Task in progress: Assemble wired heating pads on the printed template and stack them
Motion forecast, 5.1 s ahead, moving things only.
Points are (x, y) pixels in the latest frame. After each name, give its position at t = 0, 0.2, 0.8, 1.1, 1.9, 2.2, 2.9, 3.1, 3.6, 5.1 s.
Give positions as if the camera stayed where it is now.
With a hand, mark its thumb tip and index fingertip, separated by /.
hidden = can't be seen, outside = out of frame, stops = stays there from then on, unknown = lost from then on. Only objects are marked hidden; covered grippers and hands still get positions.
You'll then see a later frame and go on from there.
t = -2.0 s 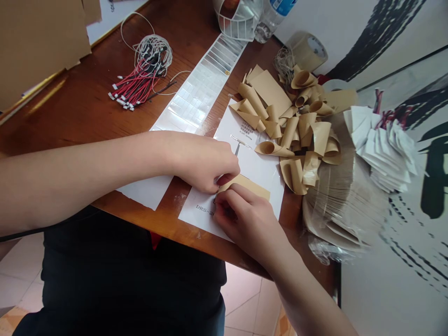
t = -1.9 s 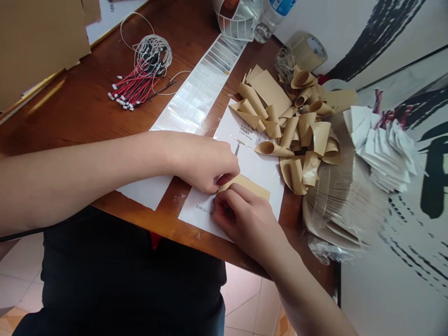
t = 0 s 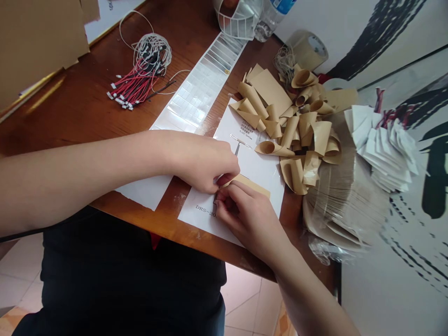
brown backing paper sheet: (246, 184) (246, 184) (240, 189) (247, 193) (266, 205) (360, 247) hidden hidden hidden hidden
left hand: (212, 185)/(214, 188) (213, 185)/(213, 188) (227, 187)/(231, 187) (229, 190)/(228, 190) (215, 207)/(245, 166) (215, 207)/(245, 167) (234, 173)/(228, 174) (232, 145)/(229, 153) (173, 146)/(172, 116) (110, 68)/(106, 78)
right hand: (223, 200)/(223, 207) (223, 200)/(224, 207) (240, 201)/(242, 208) (247, 206)/(248, 213) (278, 217)/(281, 238) (368, 272)/(361, 291) unknown

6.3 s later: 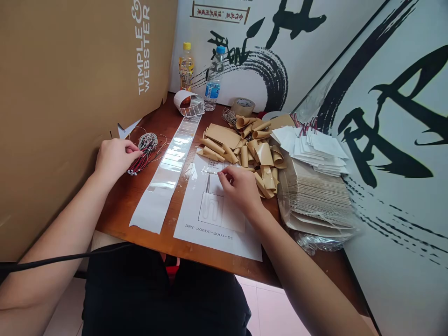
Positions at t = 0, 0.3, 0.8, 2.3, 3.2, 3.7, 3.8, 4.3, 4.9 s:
single heating wire with red leads: hidden hidden hidden hidden hidden hidden hidden (131, 180) (145, 171)
left hand: (141, 153)/(139, 153) (143, 144)/(143, 146) (156, 141)/(156, 137) (139, 156)/(135, 152) (137, 117)/(136, 115) (131, 175)/(124, 175) (128, 182)/(123, 185) (111, 196)/(108, 200) (132, 185)/(133, 187)
right hand: (220, 173)/(221, 181) (219, 173)/(220, 181) (217, 174)/(219, 182) (217, 175)/(218, 182) (218, 174)/(219, 183) (216, 175)/(218, 183) (216, 176)/(217, 183) (216, 174)/(217, 181) (150, 159)/(152, 164)

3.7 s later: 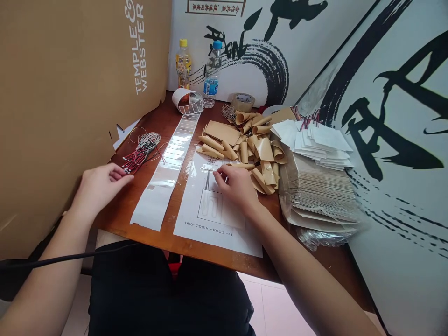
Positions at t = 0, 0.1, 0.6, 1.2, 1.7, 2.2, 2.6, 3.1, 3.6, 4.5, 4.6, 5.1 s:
single heating wire with red leads: hidden hidden (131, 179) (144, 170) (147, 150) (146, 135) (174, 125) (154, 105) (208, 179) (223, 173) (223, 171) (225, 163)
left hand: (131, 174)/(124, 175) (128, 181)/(124, 185) (111, 195)/(109, 199) (132, 184)/(133, 186) (146, 159)/(147, 151) (136, 147)/(141, 150) (118, 145)/(128, 149) (132, 140)/(139, 127) (210, 168)/(203, 180) (217, 165)/(216, 184) (214, 158)/(216, 182) (212, 168)/(209, 171)
right hand: (215, 173)/(217, 180) (215, 173)/(216, 180) (215, 171)/(215, 178) (149, 158)/(151, 163) (141, 135)/(143, 142) (148, 115)/(149, 122) (180, 111)/(175, 112) (153, 85)/(151, 97) (211, 154)/(208, 160) (241, 152)/(237, 159) (242, 151)/(238, 158) (248, 147)/(240, 153)

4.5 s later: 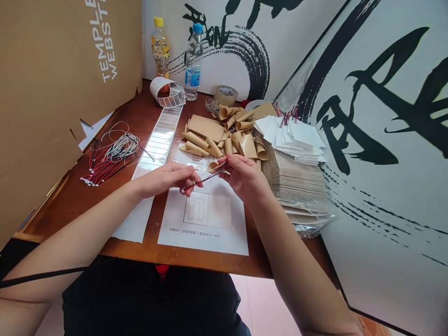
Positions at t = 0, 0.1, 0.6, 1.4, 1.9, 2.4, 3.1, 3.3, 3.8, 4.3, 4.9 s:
single heating wire with red leads: (207, 177) (208, 175) (210, 166) (208, 170) (206, 170) (205, 187) (205, 193) (206, 189) (212, 173) (211, 170) (198, 185)
left hand: (201, 170)/(201, 189) (197, 163)/(200, 187) (196, 172)/(193, 174) (193, 167)/(188, 165) (187, 160)/(187, 159) (192, 174)/(191, 170) (188, 176)/(191, 172) (187, 171)/(189, 168) (184, 166)/(185, 163) (176, 168)/(179, 162) (189, 159)/(189, 157)
right hand: (225, 155)/(221, 161) (227, 154)/(222, 160) (232, 149)/(224, 155) (225, 154)/(221, 161) (223, 157)/(218, 165) (204, 186)/(197, 189) (204, 200)/(206, 200) (204, 195)/(205, 196) (207, 174)/(213, 176) (208, 172)/(208, 173) (195, 187)/(197, 189)

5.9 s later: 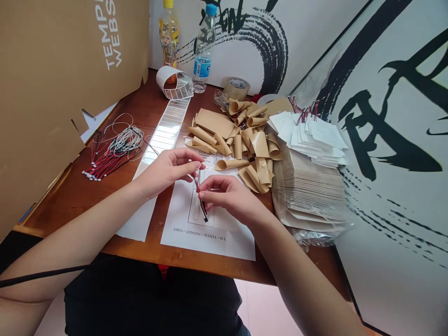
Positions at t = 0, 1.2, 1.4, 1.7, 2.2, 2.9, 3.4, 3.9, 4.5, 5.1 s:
single heating wire with red leads: (199, 190) (203, 183) (203, 185) (200, 183) (200, 184) (199, 184) (200, 183) (201, 177) (207, 184) (206, 185)
left hand: (207, 165)/(203, 164) (201, 168)/(198, 156) (203, 169)/(199, 158) (204, 173)/(202, 160) (205, 174)/(200, 169) (203, 176)/(198, 167) (202, 170)/(197, 166) (202, 169)/(199, 164) (204, 171)/(199, 166) (203, 177)/(197, 170)
right hand: (194, 198)/(199, 194) (210, 172)/(206, 179) (202, 181)/(200, 188) (199, 184)/(201, 193) (198, 187)/(200, 194) (198, 182)/(200, 185) (215, 167)/(208, 182) (222, 161)/(220, 162) (208, 175)/(201, 179) (212, 173)/(205, 169)

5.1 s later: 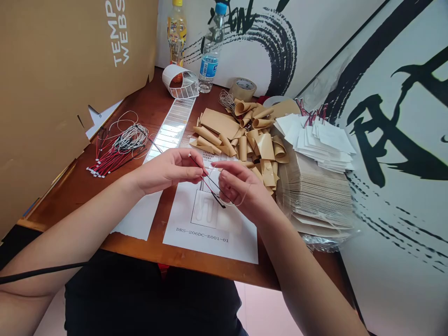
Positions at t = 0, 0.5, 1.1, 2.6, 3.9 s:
left hand: (210, 177)/(202, 170) (203, 175)/(202, 174) (198, 160)/(200, 164) (202, 171)/(213, 151) (201, 168)/(204, 164)
right hand: (218, 173)/(210, 169) (211, 183)/(207, 195) (210, 178)/(207, 184) (208, 182)/(206, 181) (202, 196)/(203, 205)

